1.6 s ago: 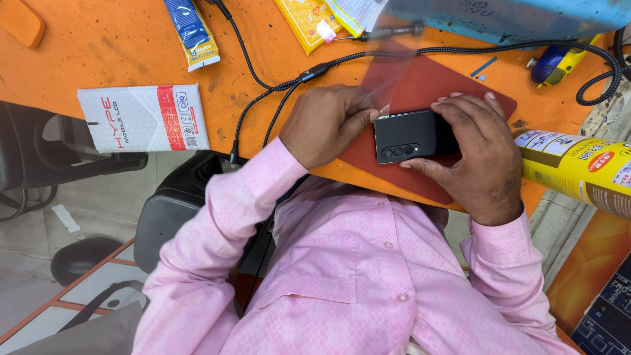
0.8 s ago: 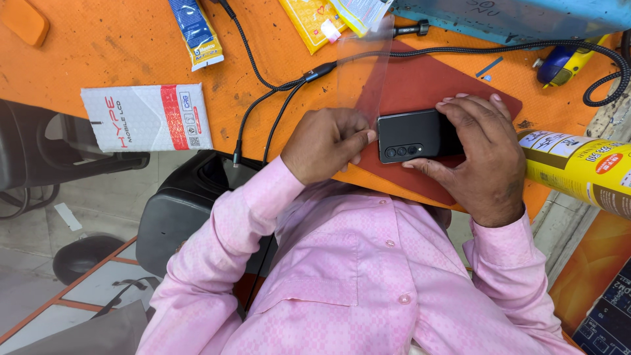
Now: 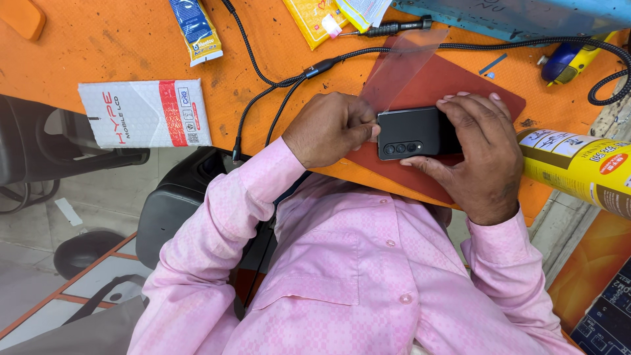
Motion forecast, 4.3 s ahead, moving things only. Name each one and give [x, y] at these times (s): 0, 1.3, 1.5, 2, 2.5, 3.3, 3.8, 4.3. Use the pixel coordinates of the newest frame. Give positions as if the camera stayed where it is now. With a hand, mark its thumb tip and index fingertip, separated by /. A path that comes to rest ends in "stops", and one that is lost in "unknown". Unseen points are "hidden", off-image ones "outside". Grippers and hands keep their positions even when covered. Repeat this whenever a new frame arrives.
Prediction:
clear plastic sheet: [399, 71] [372, 84] [367, 78] [370, 72] [382, 60] [397, 65] [375, 81] [372, 91]
left hand: [376, 131]/[367, 135] [370, 141]/[363, 152] [371, 138]/[365, 147] [371, 130]/[365, 138] [373, 113]/[362, 121] [373, 130]/[370, 132] [372, 143]/[362, 143] [371, 147]/[362, 150]
right hand: [404, 162]/[444, 104] [400, 164]/[441, 110] [400, 164]/[442, 111] [399, 163]/[442, 110] [401, 162]/[438, 109] [401, 163]/[427, 108] stops

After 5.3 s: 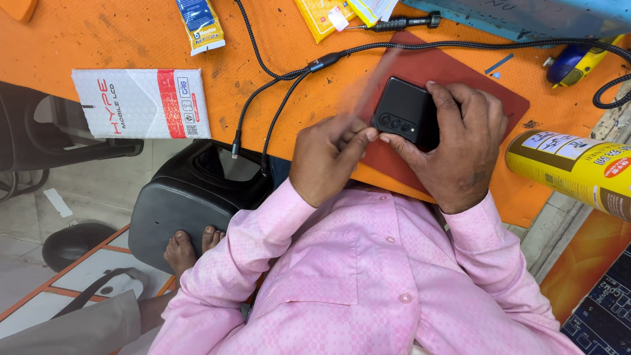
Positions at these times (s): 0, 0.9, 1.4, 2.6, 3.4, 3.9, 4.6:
clear plastic sheet: [367, 89] [392, 41] [409, 42] [426, 63] [399, 24] [370, 41] [403, 50]
left hand: [371, 135]/[365, 135] [388, 83]/[376, 85] [392, 83]/[376, 86] [397, 91]/[383, 85] [394, 83]/[383, 84] [377, 110]/[373, 114] [382, 112]/[370, 113]
right hand: [387, 139]/[433, 91] [411, 145]/[455, 108] [411, 145]/[455, 105] [414, 146]/[459, 103] [415, 148]/[461, 105] [413, 145]/[462, 104] [407, 149]/[457, 100]

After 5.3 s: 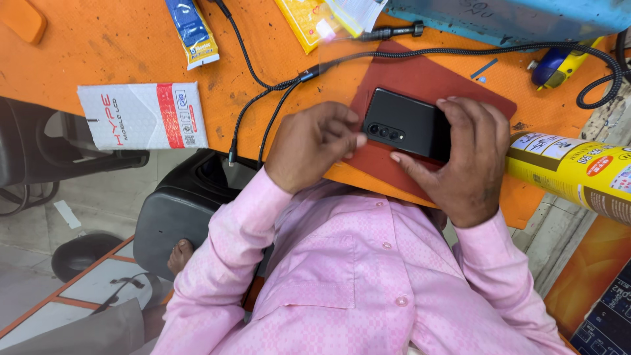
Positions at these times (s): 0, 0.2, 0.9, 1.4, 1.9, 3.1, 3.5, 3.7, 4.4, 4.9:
black foldable phone: [416, 127] [415, 129] [409, 138] [409, 138] [409, 138] [409, 138] [409, 138] [409, 138] [404, 136] [394, 151]
clear plastic sheet: [347, 79] [329, 81] [390, 62] [367, 59] [363, 52] [392, 50] [396, 46] [401, 47] [381, 46] [424, 73]
yellow spray can: [578, 172] [578, 172] [578, 172] [568, 146] [381, 102] [579, 168] [529, 179] stops
left hand: [360, 138]/[354, 127] [360, 144]/[355, 118] [368, 95]/[382, 72] [345, 86]/[353, 68] [338, 78]/[355, 57] [358, 99]/[354, 99] [358, 109]/[352, 104] [361, 113]/[355, 111] [357, 111]/[353, 110] [363, 107]/[354, 102]
right hand: [400, 154]/[441, 106] [413, 154]/[449, 116] [504, 224]/[573, 205] [542, 155]/[595, 113] [386, 125]/[359, 77] [557, 182]/[628, 153] [452, 194]/[515, 162] [394, 185]/[439, 140] [392, 163]/[437, 127] [377, 209]/[403, 143]

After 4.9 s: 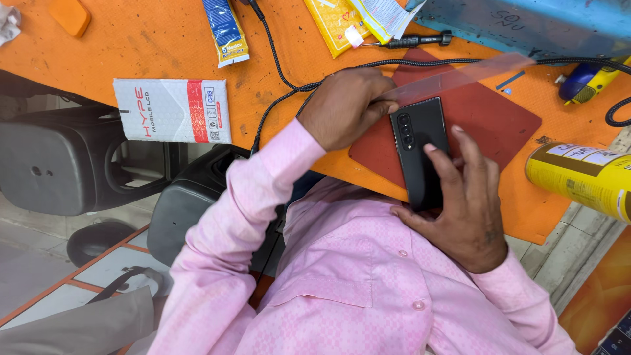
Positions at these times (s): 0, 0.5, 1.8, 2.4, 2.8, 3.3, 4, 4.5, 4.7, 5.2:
clear plastic sheet: [458, 79] [472, 84] [412, 49] [414, 50] [406, 55] [402, 67] [393, 94] [409, 65] [416, 59] [432, 45]
left hand: [394, 109]/[384, 103] [401, 103]/[395, 93] [403, 97]/[389, 98] [404, 103]/[393, 101] [403, 110]/[392, 108] [403, 123]/[393, 119] [409, 151]/[394, 149] [411, 117]/[403, 127] [414, 106]/[404, 117] [421, 88]/[413, 98]
right hand: [399, 211]/[433, 145] [416, 196]/[434, 138] [400, 210]/[432, 140] [400, 207]/[433, 143] [402, 208]/[434, 142] [401, 207]/[434, 138] [399, 210]/[434, 136] stops

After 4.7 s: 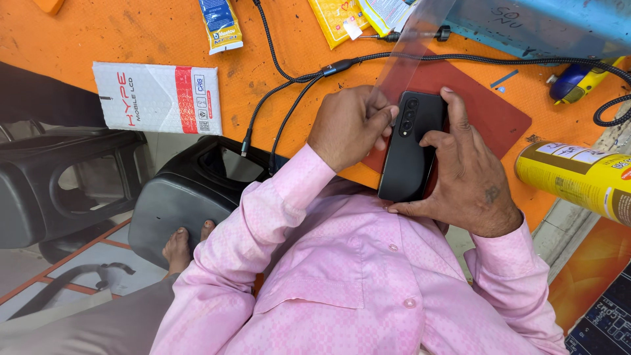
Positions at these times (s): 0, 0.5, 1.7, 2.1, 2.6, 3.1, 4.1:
clear plastic sheet: [410, 54] [426, 41] [420, 49] [419, 77] [404, 113] [406, 139] [404, 140]
left hand: [406, 102]/[397, 113] [415, 84]/[405, 94] [412, 100]/[399, 109] [405, 117]/[392, 128] [386, 156]/[377, 161] [382, 170]/[369, 176] [385, 177]/[376, 184]

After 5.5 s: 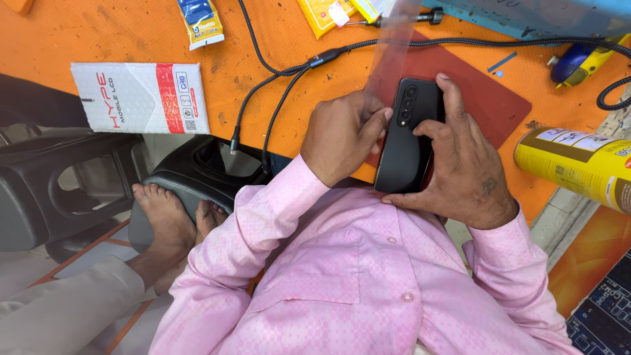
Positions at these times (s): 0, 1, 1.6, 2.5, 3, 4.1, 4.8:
black foldable phone: [409, 136] [409, 136] [411, 134] [401, 137] [407, 127] [407, 126] [403, 118]
clear plastic sheet: [391, 54] [432, 39] [397, 79] [353, 124] [380, 78] [311, 57] hidden
left hand: [388, 113]/[381, 124] [402, 81]/[388, 86] [385, 140]/[376, 146] [348, 169]/[348, 166] [348, 129]/[349, 132] [321, 87]/[277, 31] [408, 165]/[399, 71]
right hand: [384, 199]/[420, 125] [385, 199]/[420, 128] [386, 197]/[425, 122] [409, 182]/[382, 127] [382, 161]/[411, 100] [387, 158]/[387, 104] [403, 154]/[434, 80]

